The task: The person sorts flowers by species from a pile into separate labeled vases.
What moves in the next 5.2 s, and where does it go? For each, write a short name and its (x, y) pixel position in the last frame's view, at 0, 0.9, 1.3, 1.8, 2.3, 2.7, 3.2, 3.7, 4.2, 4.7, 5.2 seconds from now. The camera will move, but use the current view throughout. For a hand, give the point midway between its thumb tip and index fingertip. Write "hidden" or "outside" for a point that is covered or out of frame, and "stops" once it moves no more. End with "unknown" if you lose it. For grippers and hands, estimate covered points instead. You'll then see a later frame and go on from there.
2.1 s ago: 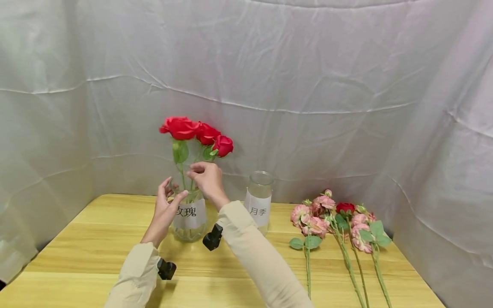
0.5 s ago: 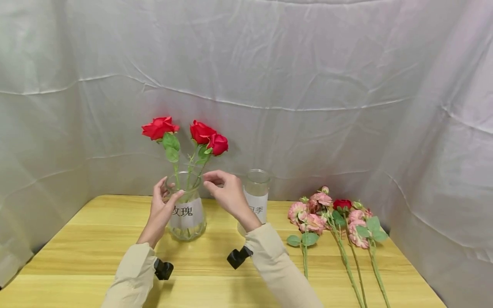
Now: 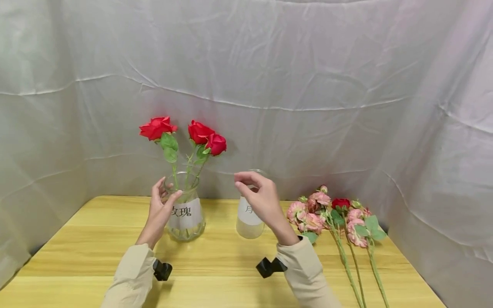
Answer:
red rosebud on a long bare stem: (340, 205) (340, 205) (340, 205) (340, 205) (340, 205) (340, 205) (340, 205) (339, 204) (338, 203) (345, 185) (338, 177)
right hand: (235, 181) (291, 196) (320, 204) (349, 217) (361, 226) (358, 233) (354, 242) unknown

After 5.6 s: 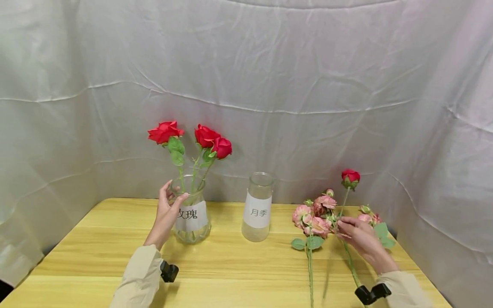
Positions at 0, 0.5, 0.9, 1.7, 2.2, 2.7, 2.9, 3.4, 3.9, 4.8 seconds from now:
red rosebud on a long bare stem: (350, 179) (363, 186) (360, 178) (342, 150) (335, 132) (321, 126) (314, 127) (301, 129) (292, 126) hidden
right hand: (336, 221) (331, 218) (325, 209) (300, 178) (288, 160) (272, 151) (264, 151) (250, 153) (241, 155) unknown

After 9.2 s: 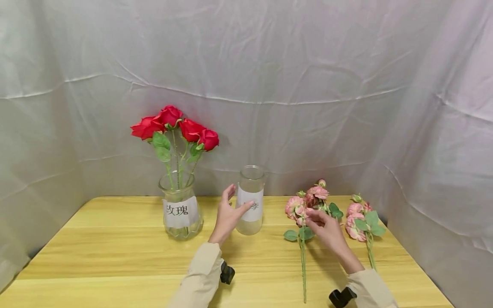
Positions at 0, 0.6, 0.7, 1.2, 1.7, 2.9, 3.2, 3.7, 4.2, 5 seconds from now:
pink China rose sprig with short stem: (300, 219) (300, 219) (300, 219) (300, 219) (303, 220) (317, 197) (322, 190) (327, 179) (331, 159) (331, 139)
right hand: (308, 217) (309, 235) (308, 237) (306, 244) (303, 249) (309, 226) (310, 217) (310, 203) (308, 181) (301, 152)

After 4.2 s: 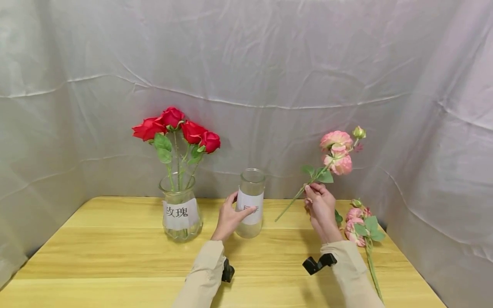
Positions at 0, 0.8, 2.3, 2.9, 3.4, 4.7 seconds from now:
pink China rose sprig with short stem: (333, 164) (333, 144) (287, 131) (264, 131) (259, 159) (250, 164)
right hand: (308, 185) (302, 156) (268, 160) (258, 164) (260, 170) (290, 178)

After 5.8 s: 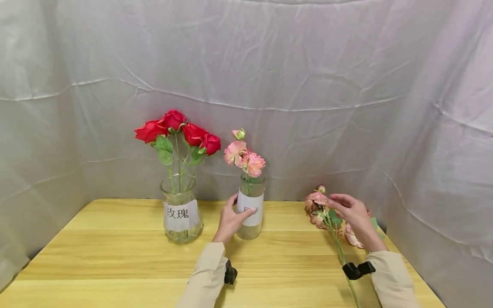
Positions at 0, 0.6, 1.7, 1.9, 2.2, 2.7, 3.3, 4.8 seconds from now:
pink China rose sprig with long stem: (327, 218) (327, 218) (327, 218) (327, 218) (327, 218) (325, 217) (326, 214) (355, 175)
right hand: (330, 198) (336, 217) (342, 241) (342, 244) (339, 249) (337, 253) (334, 251) (330, 205)

